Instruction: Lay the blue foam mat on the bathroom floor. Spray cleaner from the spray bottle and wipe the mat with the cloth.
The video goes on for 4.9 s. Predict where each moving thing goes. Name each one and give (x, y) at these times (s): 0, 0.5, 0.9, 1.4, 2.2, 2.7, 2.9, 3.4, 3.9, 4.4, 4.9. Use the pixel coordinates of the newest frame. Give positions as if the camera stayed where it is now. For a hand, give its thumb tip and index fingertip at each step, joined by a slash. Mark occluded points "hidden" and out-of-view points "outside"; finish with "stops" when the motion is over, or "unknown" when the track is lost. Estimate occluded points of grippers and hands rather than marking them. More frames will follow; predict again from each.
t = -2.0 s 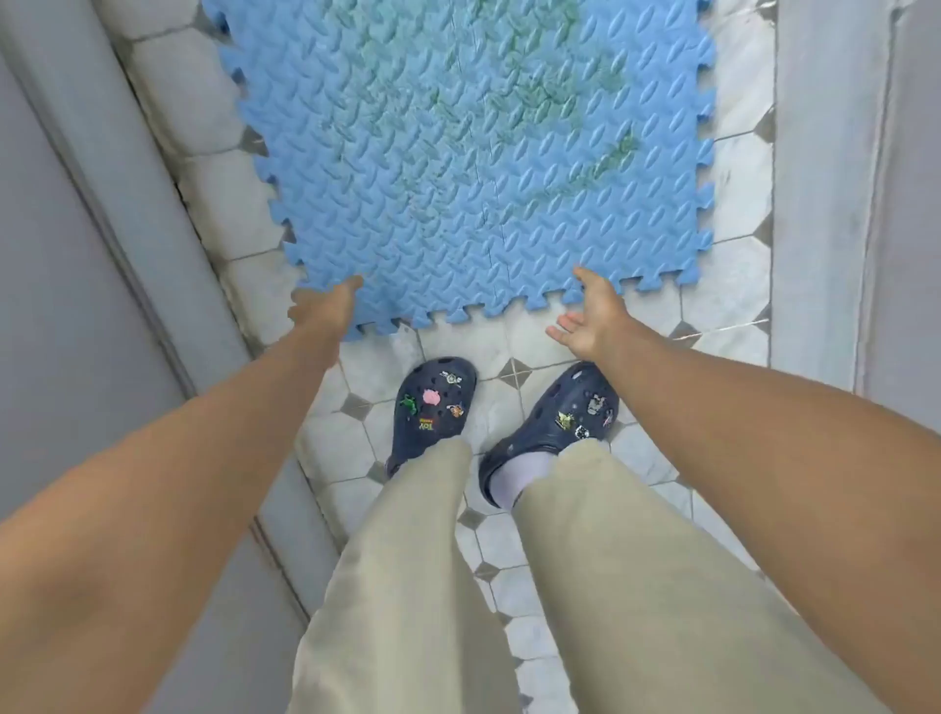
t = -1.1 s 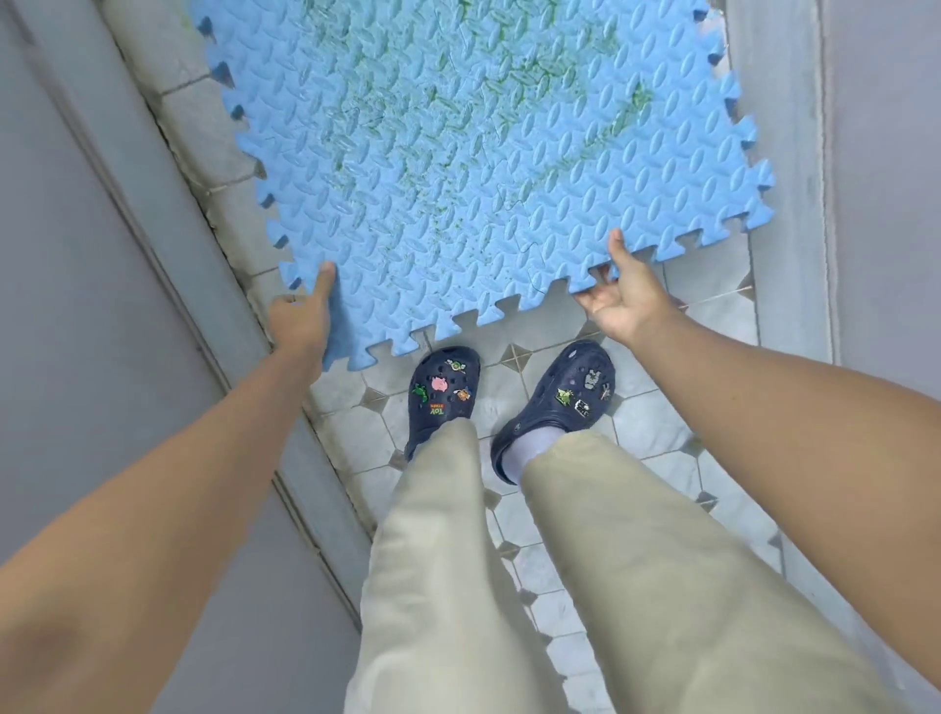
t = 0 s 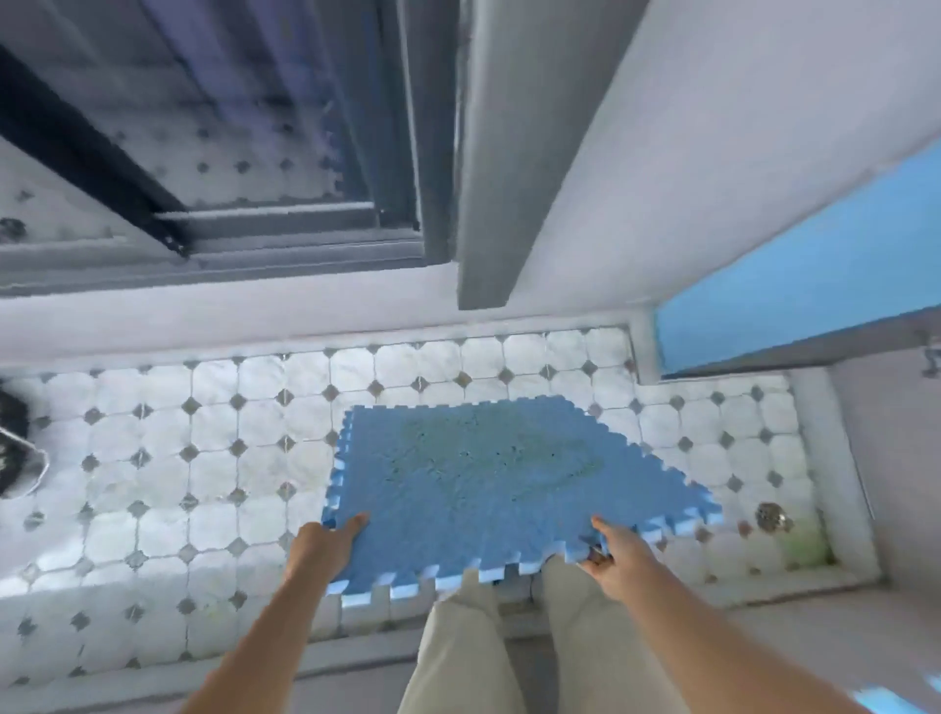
blue foam mat: (493, 474) (689, 515) (747, 543) (761, 507) (741, 482) (722, 477) stops
grey-green cloth: hidden outside outside outside outside outside outside outside outside outside (712, 421)
pink spray bottle: hidden outside outside outside outside outside outside outside outside (820, 545) (604, 512)
left hand: (365, 512)/(336, 550) (639, 459)/(613, 456) (765, 459)/(739, 454) (790, 418)/(780, 409) (759, 423)/(730, 414) outside outside outside outside outside (734, 427)/(730, 423)
right hand: (586, 520)/(588, 525) (848, 619)/(849, 629) (918, 643)/(900, 663) (869, 579)/(853, 588) (773, 552)/(756, 551) outside outside outside outside outside (709, 484)/(689, 480)

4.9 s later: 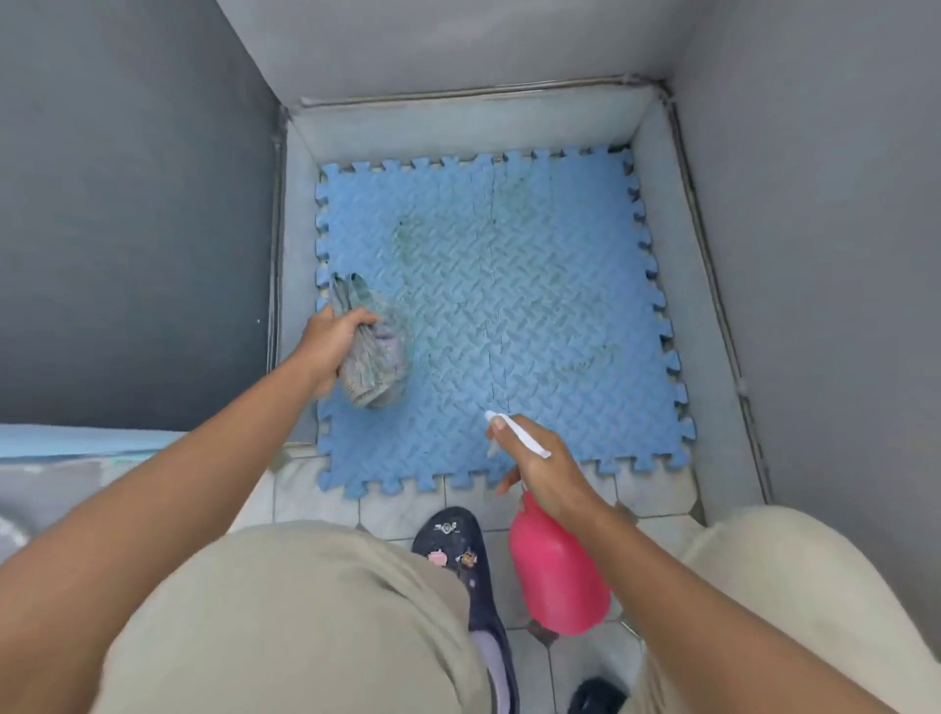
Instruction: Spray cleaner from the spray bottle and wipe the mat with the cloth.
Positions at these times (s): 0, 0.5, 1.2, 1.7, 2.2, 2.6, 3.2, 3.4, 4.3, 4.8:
grey-green cloth: (370, 350) (331, 396) (458, 457) (397, 437) (351, 397) (353, 400) (479, 382) (346, 344) (355, 361) (560, 390)
pink spray bottle: (556, 552) (572, 545) (580, 540) (587, 541) (583, 536) (567, 536) (573, 530) (571, 531) (567, 531) (558, 510)
left hand: (377, 317)/(373, 316) (335, 377)/(329, 370) (489, 494)/(494, 458) (438, 464)/(428, 423) (358, 419)/(346, 392) (357, 417)/(347, 392) (472, 409)/(491, 384) (350, 359)/(342, 337) (354, 372)/(353, 352) (558, 414)/(571, 410)
right hand: (488, 416)/(483, 437) (468, 444)/(508, 482) (501, 427)/(524, 474) (499, 433)/(527, 477) (519, 420)/(536, 461) (521, 418)/(528, 459) (550, 404)/(547, 449) (541, 406)/(543, 449) (557, 393)/(551, 448) (621, 388)/(594, 413)

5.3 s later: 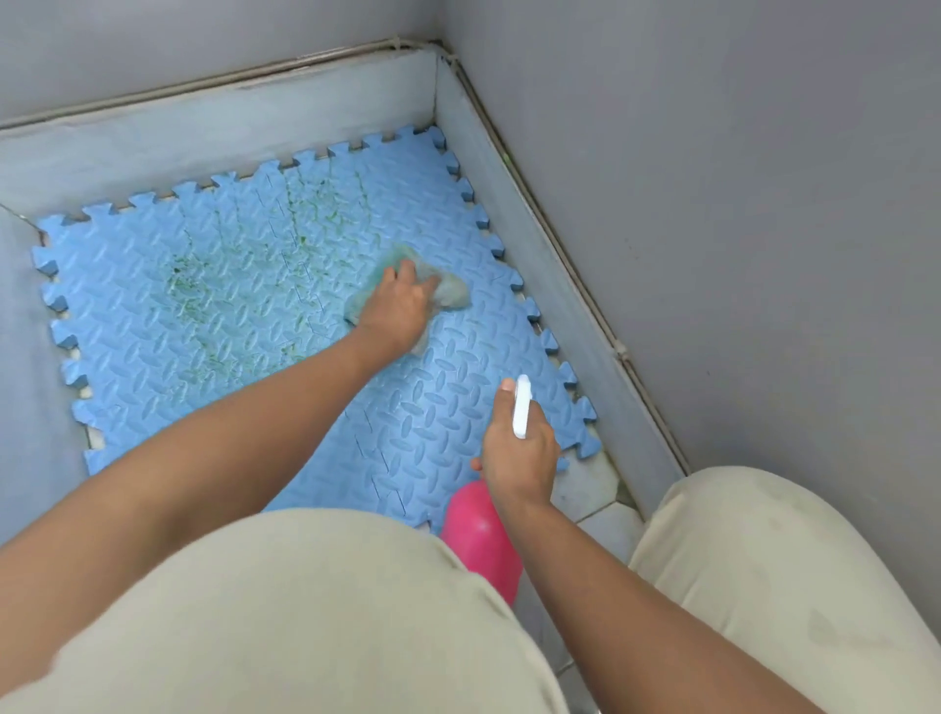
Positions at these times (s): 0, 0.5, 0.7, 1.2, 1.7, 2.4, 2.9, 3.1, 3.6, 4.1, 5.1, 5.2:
grey-green cloth: (409, 294) (404, 297) (386, 364) (146, 467) (142, 462) (143, 466) (144, 465) (143, 466) (147, 467) (342, 359) (117, 379) (118, 378)
pink spray bottle: (482, 530) (478, 553) (473, 556) (398, 574) (382, 529) (403, 465) (400, 469) (365, 453) (372, 447) (427, 474) (345, 375) (343, 372)
left hand: (421, 299)/(433, 272) (406, 297)/(416, 262) (387, 387)/(404, 368) (142, 492)/(130, 457) (128, 508)/(128, 484) (147, 479)/(124, 454) (147, 477)/(122, 452) (149, 473)/(121, 449) (146, 466)/(119, 445) (361, 373)/(368, 358) (128, 390)/(98, 363) (129, 390)/(100, 365)
right hand: (508, 377)/(494, 414) (485, 383)/(472, 425) (450, 387)/(445, 432) (324, 411)/(349, 471) (257, 397)/(301, 451) (296, 330)/(331, 388) (255, 356)/(309, 406) (219, 335)/(268, 392) (236, 322)/(285, 377) (372, 313)/(376, 379) (195, 255)/(249, 318) (182, 255)/(242, 309)

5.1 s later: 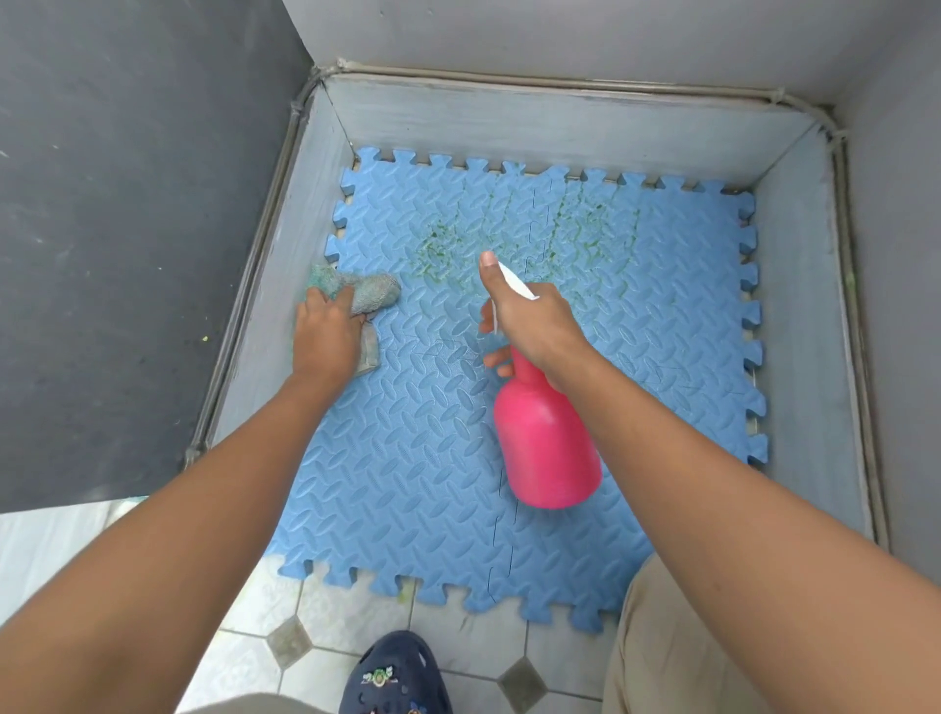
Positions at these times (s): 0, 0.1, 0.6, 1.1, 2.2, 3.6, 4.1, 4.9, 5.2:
grey-green cloth: (350, 306) (351, 306) (350, 305) (351, 305) (407, 204) (385, 258) (586, 350) (364, 256) (366, 254)
pink spray bottle: (544, 427) (541, 418) (530, 403) (531, 404) (552, 412) (564, 515) (584, 528) (650, 455) (688, 386)
left hand: (353, 320)/(344, 287) (354, 320)/(344, 288) (355, 320)/(345, 288) (356, 319)/(347, 289) (413, 207)/(414, 184) (397, 265)/(389, 239) (607, 378)/(618, 372) (368, 267)/(361, 240) (377, 257)/(366, 242)
right hand: (479, 251)/(486, 323) (466, 245)/(481, 309) (464, 235)/(470, 300) (469, 238)/(480, 299) (572, 243)/(546, 277) (578, 332)/(559, 386) (668, 363)/(626, 404) (674, 271)/(633, 323) (689, 199)/(655, 269)

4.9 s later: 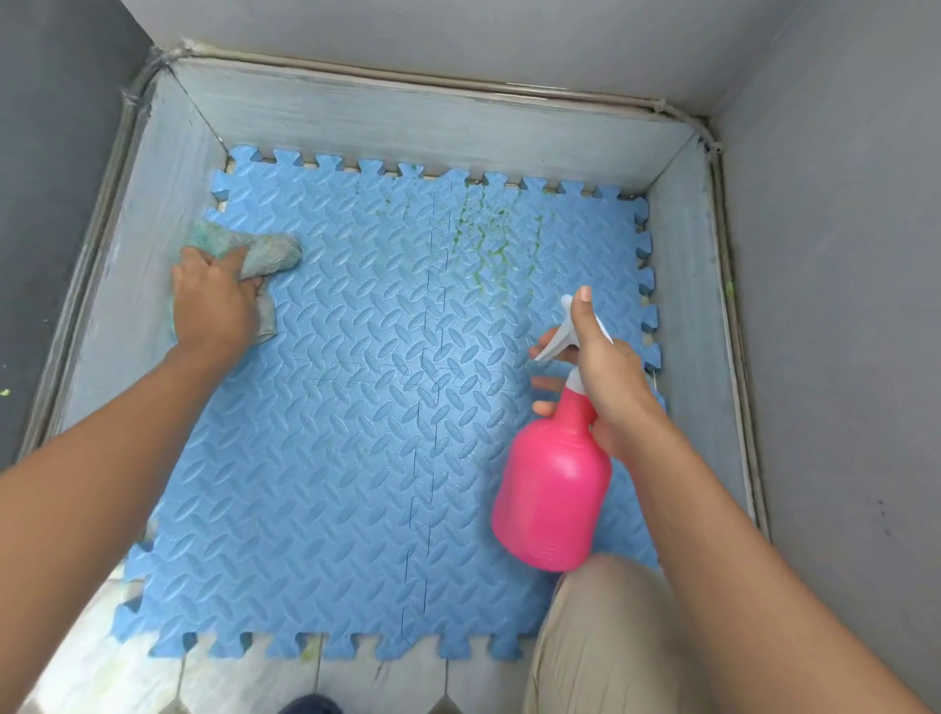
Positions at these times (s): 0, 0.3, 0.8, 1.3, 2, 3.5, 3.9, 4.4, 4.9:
grey-green cloth: (243, 271) (245, 268) (422, 208) (414, 191) (419, 213) (528, 253) (252, 187) (256, 199) (252, 187)
pink spray bottle: (554, 478) (589, 401) (587, 415) (576, 463) (578, 468) (553, 468) (524, 453) (469, 392) (465, 374)
left hand: (249, 283)/(238, 252) (258, 271)/(244, 254) (444, 213)/(431, 193) (418, 199)/(413, 171) (427, 220)/(425, 192) (529, 271)/(548, 246) (264, 202)/(249, 170) (254, 199)/(234, 171) (268, 203)/(251, 183)
right hand: (567, 286)/(532, 340) (579, 211)/(553, 281) (595, 236)/(567, 297) (616, 293)/(575, 344) (637, 293)/(594, 339) (633, 302)/(580, 346) (518, 268)/(488, 321) (407, 210)/(403, 279) (442, 197)/(428, 253)

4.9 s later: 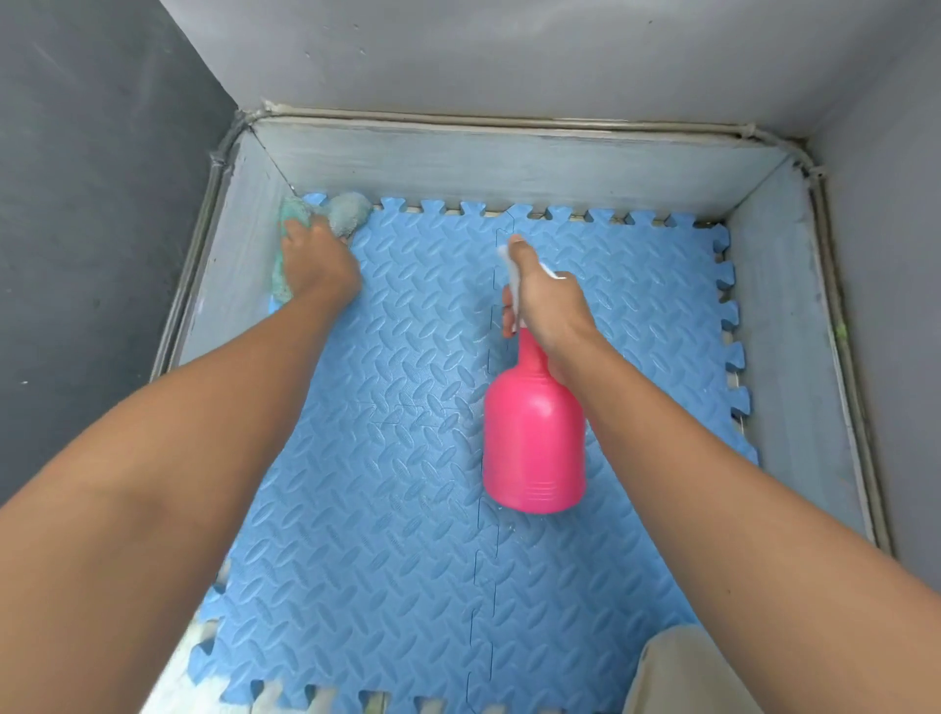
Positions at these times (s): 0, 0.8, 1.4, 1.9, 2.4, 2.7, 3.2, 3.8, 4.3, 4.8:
grey-green cloth: (321, 231) (554, 229) (404, 347) (396, 442) (430, 413) (615, 546) (348, 353) (395, 496) (363, 509) (363, 509)
pink spray bottle: (534, 424) (719, 527) (668, 542) (756, 636) (840, 704) (853, 686) (825, 678) outside outside outside
left hand: (335, 246)/(320, 227) (562, 247)/(573, 216) (402, 382)/(416, 340) (392, 461)/(404, 420) (440, 435)/(466, 405) (589, 559)/(634, 555) (362, 378)/(365, 337) (367, 520)/(392, 471) outside outside
right hand: (512, 241)/(494, 297) (764, 333)/(718, 344) (582, 348)/(581, 405) (563, 435)/(623, 494) (644, 452)/(676, 518) (681, 423)/(692, 493) (643, 427)/(668, 505) (409, 481)/(429, 546) outside outside

